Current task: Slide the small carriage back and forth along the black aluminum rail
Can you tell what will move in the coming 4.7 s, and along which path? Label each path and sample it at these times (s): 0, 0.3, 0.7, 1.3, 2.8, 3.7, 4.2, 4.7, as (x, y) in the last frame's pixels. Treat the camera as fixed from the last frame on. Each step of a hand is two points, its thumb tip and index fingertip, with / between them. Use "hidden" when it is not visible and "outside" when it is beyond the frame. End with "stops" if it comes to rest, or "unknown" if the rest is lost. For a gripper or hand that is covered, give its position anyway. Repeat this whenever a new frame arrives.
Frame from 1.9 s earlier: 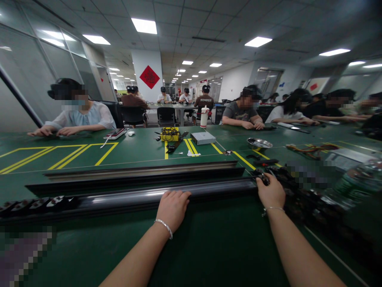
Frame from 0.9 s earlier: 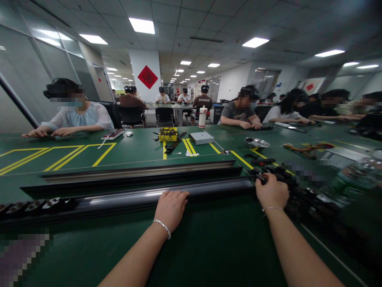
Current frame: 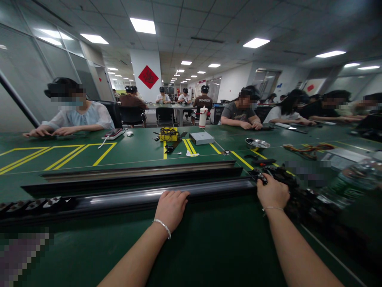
small black carriage with metal plate: (263, 179) (263, 179) (263, 178) (263, 178) (264, 178) (270, 177) (275, 175) hidden
right hand: (260, 180)/(263, 175) (260, 180)/(263, 176) (261, 180)/(264, 175) (261, 180)/(264, 175) (262, 180)/(264, 175) (273, 183)/(275, 176) (273, 183)/(278, 173) (222, 186)/(217, 177)

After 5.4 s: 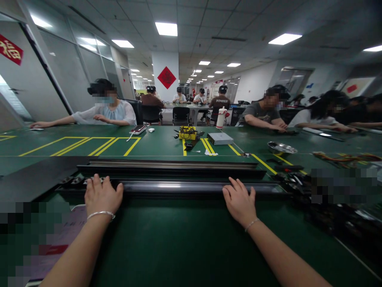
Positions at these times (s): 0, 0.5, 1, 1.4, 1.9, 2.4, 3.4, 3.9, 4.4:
small black carriage with metal plate: (105, 181) (104, 182) (106, 181) (106, 181) (110, 182) (113, 183) stops
left hand: (121, 184)/(108, 177) (121, 184)/(110, 180) (120, 184)/(112, 180) (120, 183)/(112, 179) (120, 183)/(115, 180) stops
right hand: (225, 190)/(224, 190) (224, 190)/(226, 196) (220, 192)/(227, 196) (220, 192)/(226, 196) (220, 193)/(226, 196) (212, 194)/(211, 183) (184, 193)/(182, 182) (184, 194)/(182, 183) unknown

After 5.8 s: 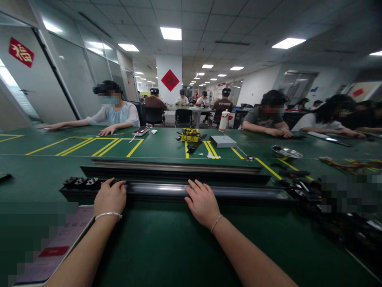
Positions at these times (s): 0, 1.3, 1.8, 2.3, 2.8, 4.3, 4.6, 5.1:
left hand: (123, 185)/(125, 182) (123, 184)/(117, 176) (124, 184)/(118, 178) (124, 184)/(119, 178) (126, 184)/(121, 179) (128, 184)/(123, 180) (128, 184)/(123, 180) (129, 185)/(121, 185)

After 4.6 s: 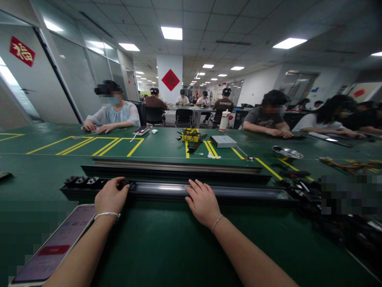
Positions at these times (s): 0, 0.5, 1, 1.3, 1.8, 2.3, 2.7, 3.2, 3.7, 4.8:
small black carriage with metal plate: (124, 183) (125, 184) (125, 184) (129, 184) (130, 185) (130, 184) (131, 184) (135, 184) stops
left hand: (128, 183)/(124, 179) (129, 184)/(121, 185) (129, 184)/(123, 186) (132, 185)/(127, 186) (133, 185)/(128, 186) (133, 186)/(128, 186) (133, 186)/(127, 186) (138, 186)/(131, 186) (138, 187)/(132, 186) (135, 189)/(136, 187)

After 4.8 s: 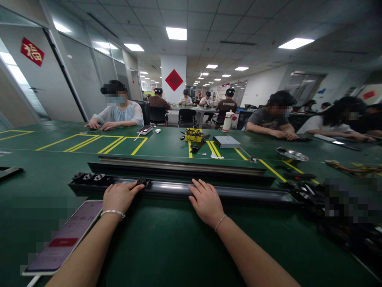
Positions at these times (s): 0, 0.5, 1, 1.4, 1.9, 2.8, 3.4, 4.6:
small black carriage with metal plate: (142, 183) (143, 182) (145, 183) (146, 183) (147, 183) stops
left hand: (140, 187)/(140, 185) (140, 187)/(141, 185) (141, 187)/(143, 185) (143, 186)/(144, 186) (141, 187)/(143, 185) (141, 186)/(143, 184) (144, 186)/(145, 184) (151, 186)/(147, 184)

